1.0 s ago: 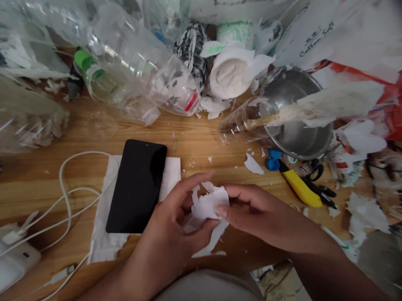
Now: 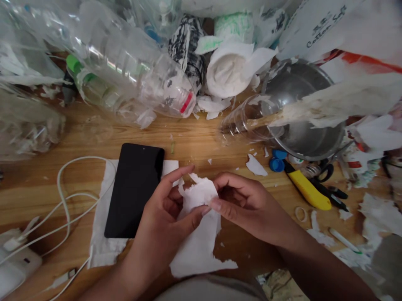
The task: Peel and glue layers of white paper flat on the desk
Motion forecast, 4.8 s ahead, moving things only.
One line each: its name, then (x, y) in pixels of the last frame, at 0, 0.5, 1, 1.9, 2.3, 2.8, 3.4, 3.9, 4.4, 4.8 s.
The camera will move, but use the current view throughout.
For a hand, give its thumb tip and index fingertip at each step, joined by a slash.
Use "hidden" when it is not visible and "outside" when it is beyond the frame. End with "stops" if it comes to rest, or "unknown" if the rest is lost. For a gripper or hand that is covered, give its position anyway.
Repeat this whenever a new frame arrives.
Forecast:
ragged white paper sheet: (199, 230) (197, 226) (197, 226) (199, 229) (199, 224) (195, 217) (194, 219) (195, 218) (216, 233) (233, 229)
left hand: (214, 206)/(194, 169) (211, 204)/(191, 167) (212, 207)/(192, 168) (210, 204)/(191, 167) (213, 210)/(188, 166) (210, 207)/(190, 166) (208, 204)/(187, 166) (204, 199)/(178, 163) (200, 221)/(219, 211) (207, 216)/(213, 213)
right hand: (208, 203)/(210, 201) (207, 200)/(214, 206) (205, 205)/(211, 206) (214, 188)/(209, 195) (206, 200)/(211, 201) (208, 193)/(208, 203) (206, 197)/(206, 202) (206, 204)/(204, 190) (212, 215)/(212, 213) (213, 207)/(210, 210)

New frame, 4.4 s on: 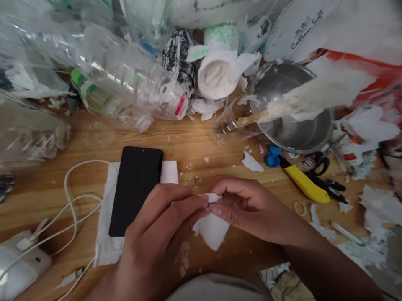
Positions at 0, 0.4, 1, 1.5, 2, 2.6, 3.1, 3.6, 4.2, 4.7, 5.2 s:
ragged white paper sheet: (212, 224) (229, 221) (219, 184) (204, 177) (201, 174) (201, 175) (199, 175) stops
left hand: (197, 214)/(213, 202) (205, 210)/(210, 207) (208, 200)/(200, 199) (207, 203)/(199, 197) (206, 201)/(203, 196) (204, 199)/(200, 196) (201, 192)/(198, 192) (206, 198)/(198, 192) (199, 193)/(191, 188) (203, 197)/(191, 185) (199, 196)/(189, 184)
right hand: (208, 208)/(209, 208) (209, 201)/(208, 205) (221, 233)/(212, 201) (206, 197)/(202, 194) (206, 196)/(197, 192) (206, 193)/(205, 198) (205, 195)/(202, 192) (206, 190)/(205, 195) (206, 191)/(203, 187) (206, 193)/(204, 195) (209, 193)/(204, 186)

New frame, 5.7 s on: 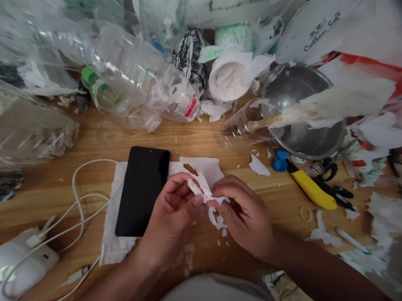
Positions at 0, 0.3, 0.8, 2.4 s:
ragged white paper sheet: (206, 181) (210, 184) (269, 224) (260, 225)
small white paper strip: (197, 190) (197, 189) (198, 192) (212, 207)
glue brush with paper-wrapped wooden handle: (298, 114) (298, 114) (298, 114) (290, 117)
left hand: (204, 196)/(194, 178) (205, 199)/(198, 178) (200, 190)/(196, 175) (220, 214)/(225, 199)
right hand: (214, 200)/(211, 202) (221, 202)/(209, 202) (280, 204)/(267, 189) (305, 115)/(300, 104)

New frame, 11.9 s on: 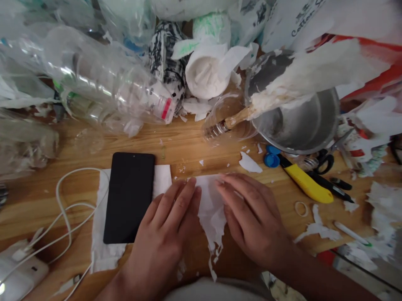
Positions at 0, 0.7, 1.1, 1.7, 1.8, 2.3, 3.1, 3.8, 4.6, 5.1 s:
ragged white paper sheet: (211, 209) (214, 220) (226, 238) (212, 217) (213, 216) (211, 212) stops
left hand: (185, 216)/(200, 194) (183, 242)/(200, 226) (198, 267)/(213, 251) (190, 232)/(205, 216) (189, 231)/(204, 212) (190, 226)/(201, 206) (156, 187)/(126, 152) (226, 271)/(234, 253) (202, 248)/(221, 242) (194, 226)/(203, 200)
right hand: (227, 199)/(218, 183) (233, 242)/(228, 229) (225, 217)/(227, 207) (218, 195)/(215, 196) (218, 193)/(215, 194) (218, 202)/(200, 187) (210, 216)/(193, 190) unknown

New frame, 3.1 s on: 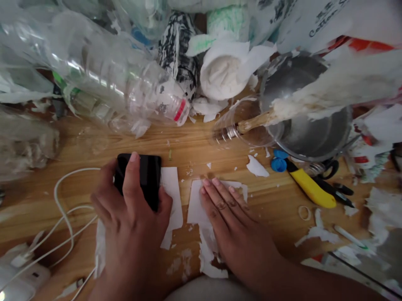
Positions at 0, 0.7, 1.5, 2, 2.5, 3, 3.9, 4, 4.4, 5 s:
left hand: (162, 190)/(135, 154) (234, 276)/(243, 259) (212, 254)/(235, 250) (201, 230)/(211, 204) (203, 227)/(207, 201) (203, 226)/(208, 203) (203, 227)/(210, 204) (203, 226)/(208, 203) (202, 225)/(206, 204) (207, 224)/(206, 200)

